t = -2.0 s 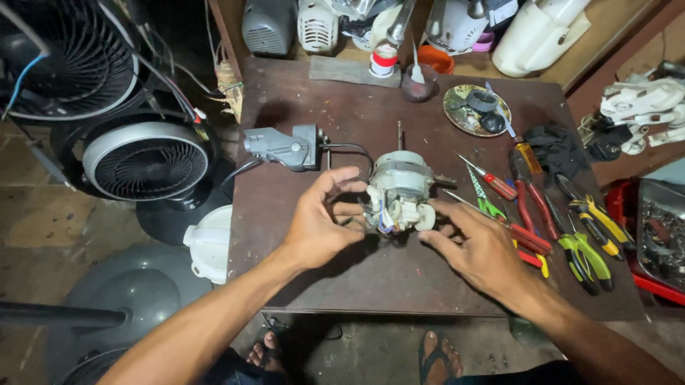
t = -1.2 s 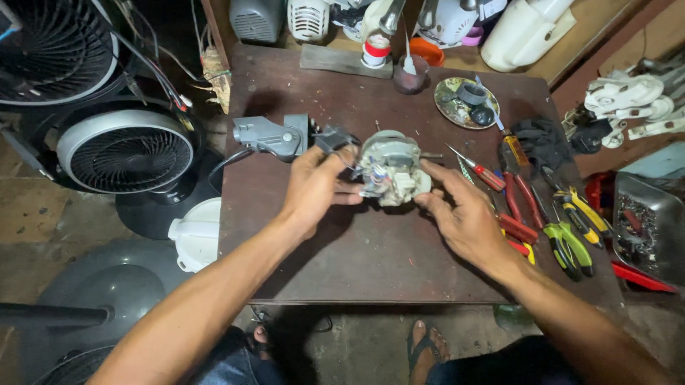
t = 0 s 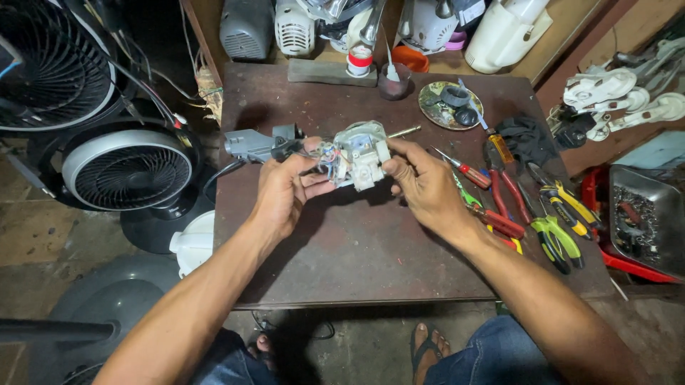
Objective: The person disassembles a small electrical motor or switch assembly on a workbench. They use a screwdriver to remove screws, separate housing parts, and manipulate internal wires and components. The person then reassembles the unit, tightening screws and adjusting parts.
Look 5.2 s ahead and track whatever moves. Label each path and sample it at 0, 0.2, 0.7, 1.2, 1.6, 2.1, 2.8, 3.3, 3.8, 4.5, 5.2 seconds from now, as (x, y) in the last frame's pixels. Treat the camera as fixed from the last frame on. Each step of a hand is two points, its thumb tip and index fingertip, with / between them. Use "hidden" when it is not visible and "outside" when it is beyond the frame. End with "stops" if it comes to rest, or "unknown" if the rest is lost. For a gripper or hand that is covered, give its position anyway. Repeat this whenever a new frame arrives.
gray fan motor with white gearbox and wires: (359, 156) (359, 159) (357, 165) (360, 166) (361, 168) (370, 169) (375, 175) (378, 181) stops
small brush with thin red handle: (499, 236) (499, 236) (499, 236) (499, 236) (499, 236) (499, 236) (499, 236) (499, 236) (459, 219) (409, 245) (453, 249)
left hand: (317, 154)/(321, 142) (316, 158)/(323, 146) (311, 172)/(321, 155) (329, 196)/(324, 151) (340, 199)/(323, 155) (342, 193)/(335, 160) (345, 197)/(340, 168) (346, 211)/(338, 157) (346, 205)/(353, 195) (346, 195)/(356, 185) (359, 186)/(358, 175)
right hand: (382, 158)/(383, 141) (380, 166)/(379, 147) (382, 180)/(382, 159) (384, 178)/(384, 157) (383, 179)/(383, 158) (399, 185)/(396, 162) (406, 205)/(404, 179) (480, 216)/(479, 206) (467, 231)/(470, 221) (439, 242)/(437, 244) (480, 247)/(478, 249)

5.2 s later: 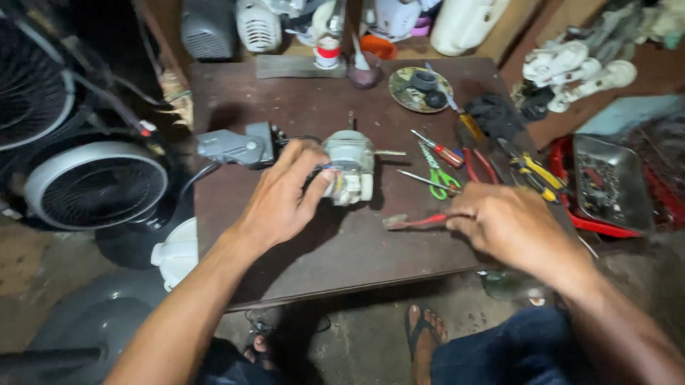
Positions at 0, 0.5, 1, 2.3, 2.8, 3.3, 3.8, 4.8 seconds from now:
gray fan motor with white gearbox and wires: (347, 167) (352, 162) (367, 160) (372, 146) (382, 158) stops
large red-handled screwdriver: (441, 186) (461, 188) (434, 231) (435, 193) (436, 201) (456, 200) (460, 188) (443, 180)
small brush with thin red handle: (424, 221) (469, 215) stops
left hand: (332, 173)/(330, 162) (325, 149)/(327, 150) (339, 144)/(338, 154) (333, 133)/(337, 139) (347, 153)/(350, 156) (357, 174)/(358, 176) (353, 98)/(352, 106) (354, 131)/(360, 123)
right hand: (454, 221)/(452, 223) (462, 203)/(456, 191) (424, 254)/(406, 226) (409, 226)/(398, 194) (410, 237)/(403, 208) (429, 233)/(414, 202) (436, 222)/(415, 202) (428, 219)/(415, 202)

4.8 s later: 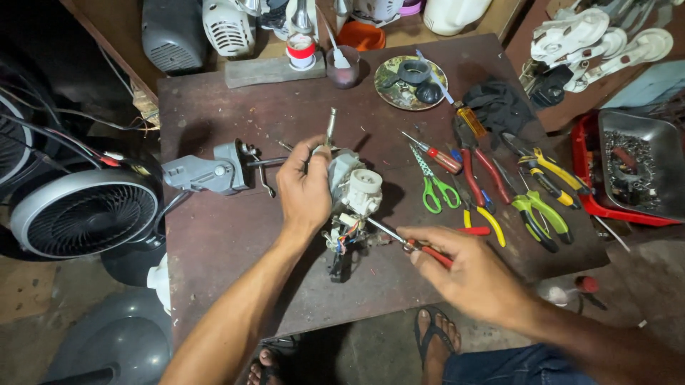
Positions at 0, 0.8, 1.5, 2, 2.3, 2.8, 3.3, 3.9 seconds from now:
large red-handled screwdriver: (409, 244) (404, 244) (404, 244) (397, 236) (412, 238) (409, 238) (414, 230) (415, 229)
right hand: (412, 255)/(398, 233) (405, 250)/(391, 236) (402, 248)/(390, 234) (405, 254)/(391, 235) (401, 240)/(399, 216) (412, 254)/(404, 239) (420, 232)/(406, 224) (407, 236)/(412, 216)

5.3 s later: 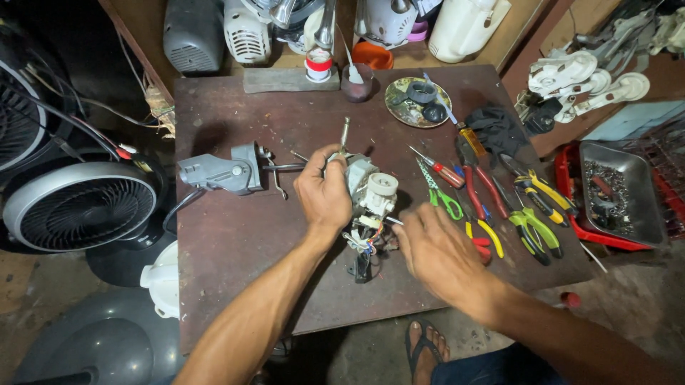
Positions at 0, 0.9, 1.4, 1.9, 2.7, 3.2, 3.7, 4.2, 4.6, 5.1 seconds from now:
large red-handled screwdriver: (430, 234) (434, 236) (454, 256) (439, 237) (429, 238) (419, 238) (429, 233) (434, 228) (434, 222) (442, 221)
left hand: (338, 162)/(343, 150) (339, 163)/(345, 151) (336, 162)/(344, 151) (338, 163)/(345, 151) (347, 163)/(350, 149) (346, 166)/(349, 151) (348, 161)/(352, 149) (351, 161)/(353, 148) (354, 160)/(353, 148) (357, 160)/(356, 148)
right hand: (396, 233)/(406, 229) (415, 237)/(415, 235) (448, 270)/(431, 223) (444, 256)/(425, 233) (444, 242)/(422, 234) (425, 245)/(415, 221) (447, 238)/(428, 224) (439, 231)/(431, 228) (430, 228)/(437, 221) (411, 217)/(423, 213)

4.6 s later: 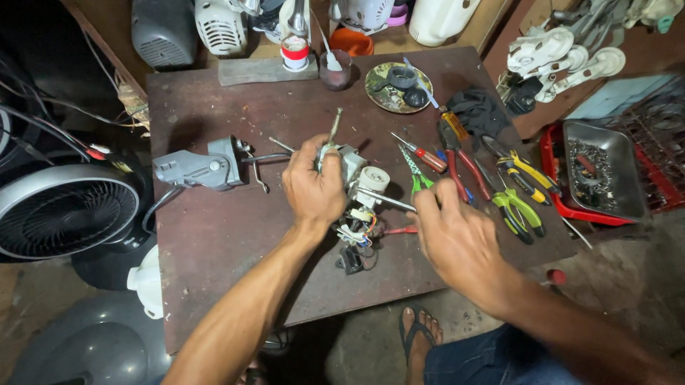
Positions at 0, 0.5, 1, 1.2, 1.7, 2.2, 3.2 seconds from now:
large red-handled screwdriver: (418, 211) (427, 209) (426, 211) (426, 218) (425, 217) (433, 225) hidden
right hand: (415, 217)/(421, 210) (395, 207)/(408, 202) (382, 211)/(399, 206) (393, 215)/(395, 215) (391, 212)/(388, 197) (376, 217)/(386, 210) (378, 238)/(382, 231)

